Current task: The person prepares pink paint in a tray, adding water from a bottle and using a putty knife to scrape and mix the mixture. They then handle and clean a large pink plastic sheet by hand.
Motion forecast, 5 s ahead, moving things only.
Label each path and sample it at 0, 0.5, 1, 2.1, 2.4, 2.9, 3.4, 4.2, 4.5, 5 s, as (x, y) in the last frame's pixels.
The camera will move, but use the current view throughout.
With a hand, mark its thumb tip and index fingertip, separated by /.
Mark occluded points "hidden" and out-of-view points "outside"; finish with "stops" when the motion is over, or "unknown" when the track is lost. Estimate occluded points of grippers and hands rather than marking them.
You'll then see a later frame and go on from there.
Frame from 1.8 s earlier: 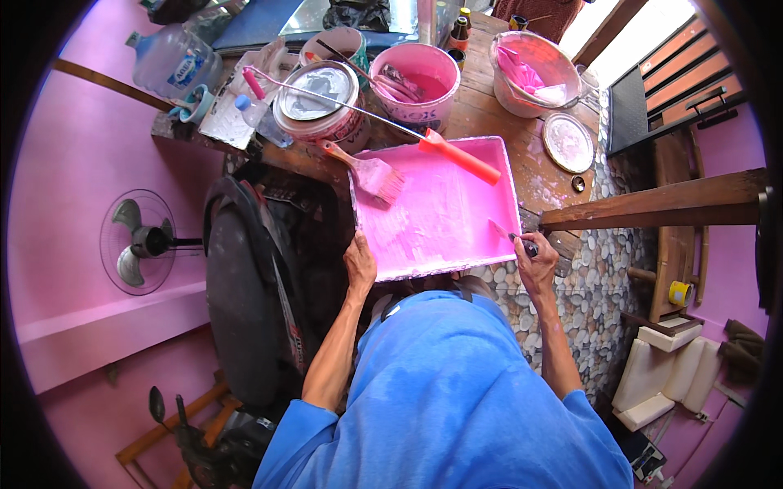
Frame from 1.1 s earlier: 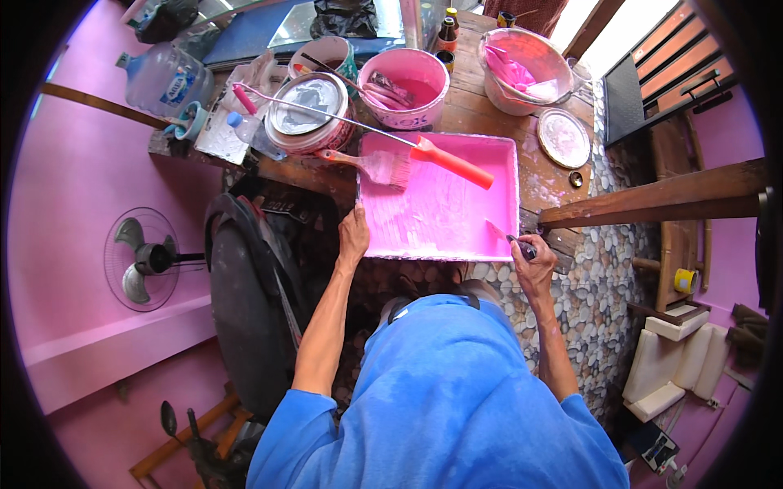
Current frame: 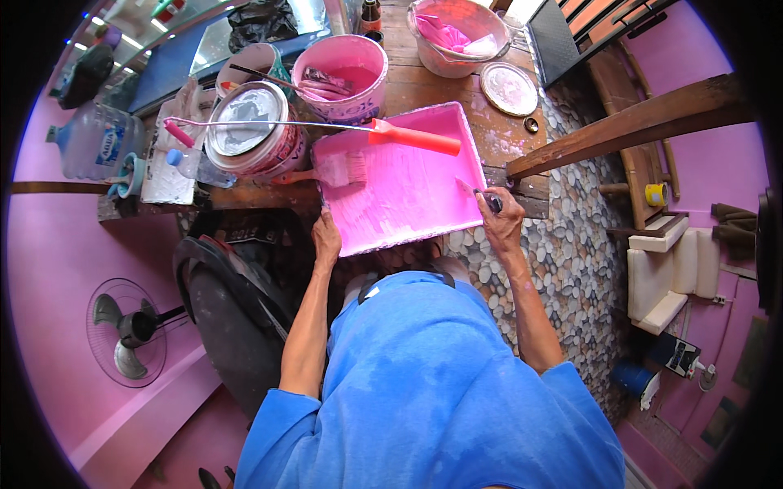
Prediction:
pink paint tray: (399, 178) (402, 179) (399, 179) (402, 181) (399, 189) (397, 203) (403, 211) (402, 200) (400, 194) (418, 178)
black-handled putty knife: (478, 193) (488, 194) (495, 198) (494, 190) (493, 177) stops
small open can of dark paint: (372, 39) (372, 39) (372, 39) (372, 39) (372, 39) (372, 39) (371, 38) (405, 57) (434, 70) (471, 229)
left hand: (325, 209)/(333, 217) (322, 212)/(328, 213) (323, 208)/(330, 215) (327, 215)/(332, 217) (322, 223)/(327, 225) (326, 232)/(333, 248) (331, 243)/(338, 259) (329, 234)/(337, 239) (327, 223)/(335, 229) (343, 203)/(351, 211)
right hand: (479, 196)/(486, 192) (493, 195)/(497, 195) (511, 197)/(510, 199) (509, 187)/(509, 182) (468, 137)/(465, 134) (377, 80)/(390, 70) (366, 60)/(381, 44) (398, 78)/(414, 63) (426, 89)/(446, 75) (463, 252)/(480, 222)

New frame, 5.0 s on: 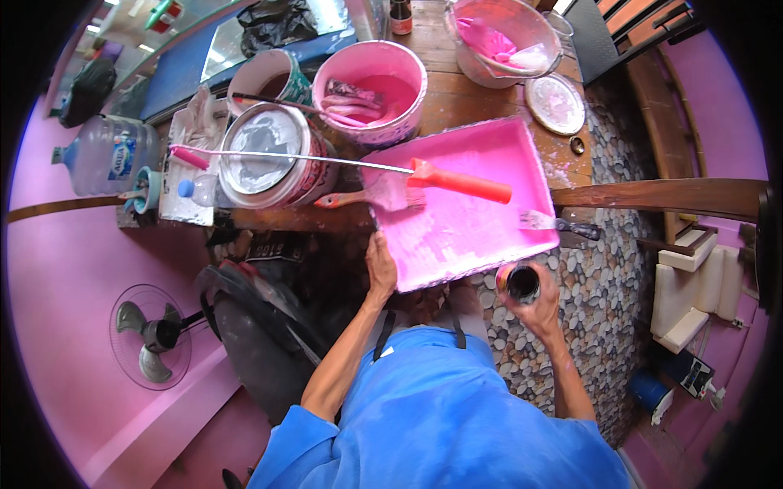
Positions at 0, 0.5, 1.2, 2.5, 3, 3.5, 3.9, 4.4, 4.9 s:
black-handled putty knife: (558, 225) (558, 225) (558, 225) (559, 223) (551, 210) (542, 213) (545, 201) (544, 205) (534, 172)
small open can of dark paint: (519, 284) (395, 298) hidden hidden hidden hidden hidden hidden hidden
left hand: (379, 234)/(387, 239) (384, 229)/(383, 242) (386, 230)/(382, 239) (420, 261)/(417, 253) (437, 232)/(417, 219) (396, 363)/(390, 365) (399, 340)/(391, 335) (451, 359)/(447, 359) (448, 366)/(447, 366)
right hand: (504, 294)/(525, 265) (388, 310)/(403, 277) (383, 252)/(399, 231) (562, 210)/(562, 195) (548, 202)/(546, 194) (542, 206)/(545, 202) (544, 198)/(547, 193) (538, 188)/(541, 184) (532, 158)/(535, 152)

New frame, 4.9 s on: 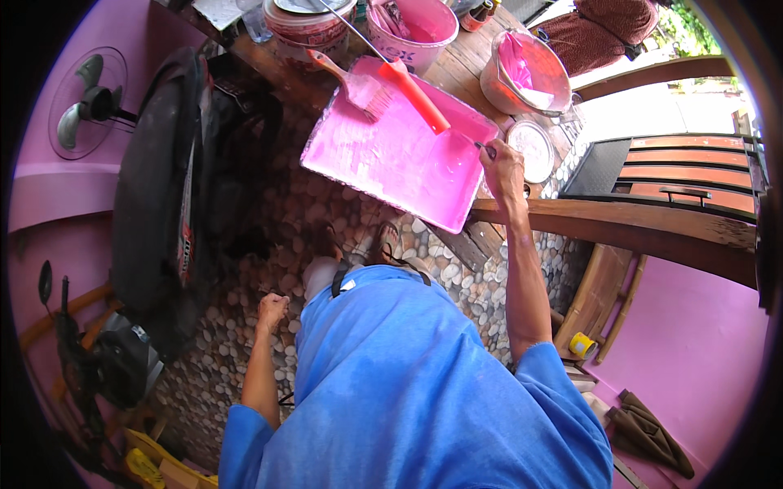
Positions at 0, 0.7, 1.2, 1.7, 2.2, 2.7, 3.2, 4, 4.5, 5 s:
black-handled putty knife: (476, 143) (481, 137) (477, 140) (475, 148) (458, 204) (458, 211) (451, 213) (466, 201) (460, 198) (467, 192)
left hand: (286, 301)/(285, 301) (278, 298)/(276, 296) (280, 294)/(278, 292) stops
right hand: (481, 150)/(487, 150) (486, 141)/(490, 141) (482, 145)/(484, 143) (482, 158)/(485, 156) (464, 214)/(470, 213) (467, 217)/(472, 214) (463, 217)/(469, 214) (475, 208)/(481, 210) (472, 205)/(477, 205) (472, 197)/(478, 201)

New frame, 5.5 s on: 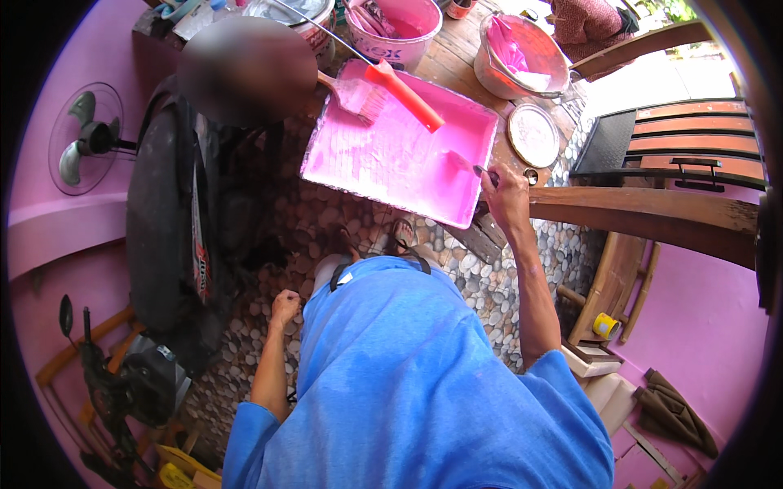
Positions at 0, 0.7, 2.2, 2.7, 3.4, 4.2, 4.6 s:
black-handled putty knife: (475, 167) (477, 157) (483, 131) (482, 138) (463, 200) (465, 205) (455, 208)
right hand: (482, 175)/(487, 176) (483, 159)/(491, 159) (488, 134)/(490, 132) (488, 143)/(492, 142) (471, 206)/(475, 204) stops

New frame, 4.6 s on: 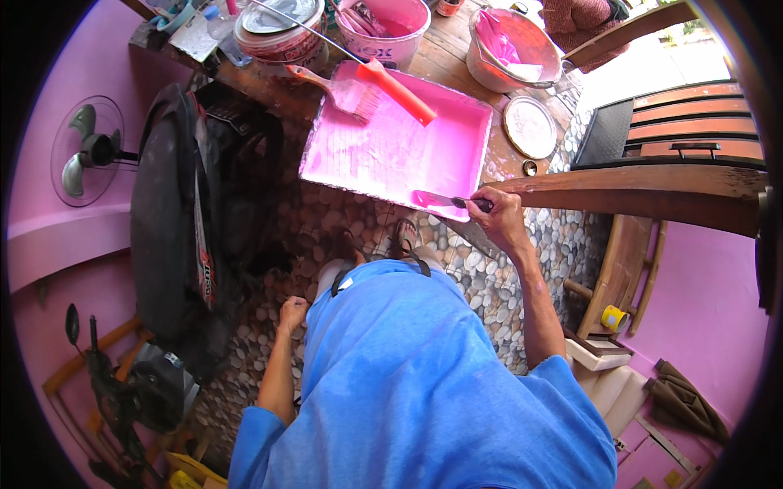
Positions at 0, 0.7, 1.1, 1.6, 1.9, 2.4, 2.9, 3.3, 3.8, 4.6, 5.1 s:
black-handled putty knife: (454, 200) (459, 197) (462, 192) (471, 195) (473, 192) (471, 175) (484, 135) (498, 124) stops
left hand: (307, 304)/(304, 300) (305, 306)/(302, 304) (303, 300)/(301, 298) (304, 298)/(301, 295) (304, 297)/(302, 294) (303, 295)/(300, 292) (303, 291)/(300, 288) (301, 295)/(299, 292) (292, 294)/(289, 291) (472, 31)/(469, 25) (488, 26)/(484, 23)
right hand: (471, 201)/(475, 199) (478, 194)/(479, 199) (478, 191)/(479, 196) (477, 201)/(481, 203) (479, 198)/(484, 200) (475, 183)/(482, 184) (488, 135)/(499, 137) (512, 119)/(518, 129) (524, 128)/(535, 147) (513, 140)/(507, 147) (445, 240)/(447, 239)

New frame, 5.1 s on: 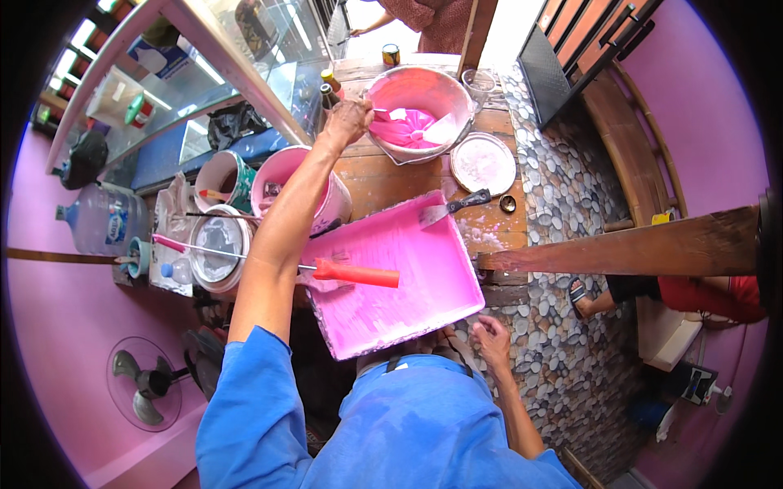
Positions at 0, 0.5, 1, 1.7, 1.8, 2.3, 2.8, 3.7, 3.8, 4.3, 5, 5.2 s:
pink plastic sheet: (403, 127) (405, 106) (413, 62) (509, 249) (521, 281) (497, 318) (499, 328) (503, 322) (503, 322) (502, 318) (502, 312) (495, 321)
left hand: (375, 114)/(371, 110) (399, 56)/(394, 57) outside/(415, 5) (434, 377)/(366, 288) (455, 386)/(397, 296) (493, 375)/(510, 353) (501, 365)/(523, 375) (515, 362)/(521, 381) (514, 361)/(521, 381) (511, 359)/(522, 380) (510, 357)/(520, 374) (506, 368)/(516, 380)
right hand: (475, 324)/(477, 318) (471, 317)/(477, 308) (412, 136)/(461, 104) (500, 296)/(500, 298) (506, 334)/(506, 334) (497, 325)/(502, 324) (493, 302)/(497, 296) (499, 294)/(501, 288) (500, 294)/(501, 288) (502, 291)/(502, 288) (502, 284)/(503, 279) (495, 295)/(497, 291)

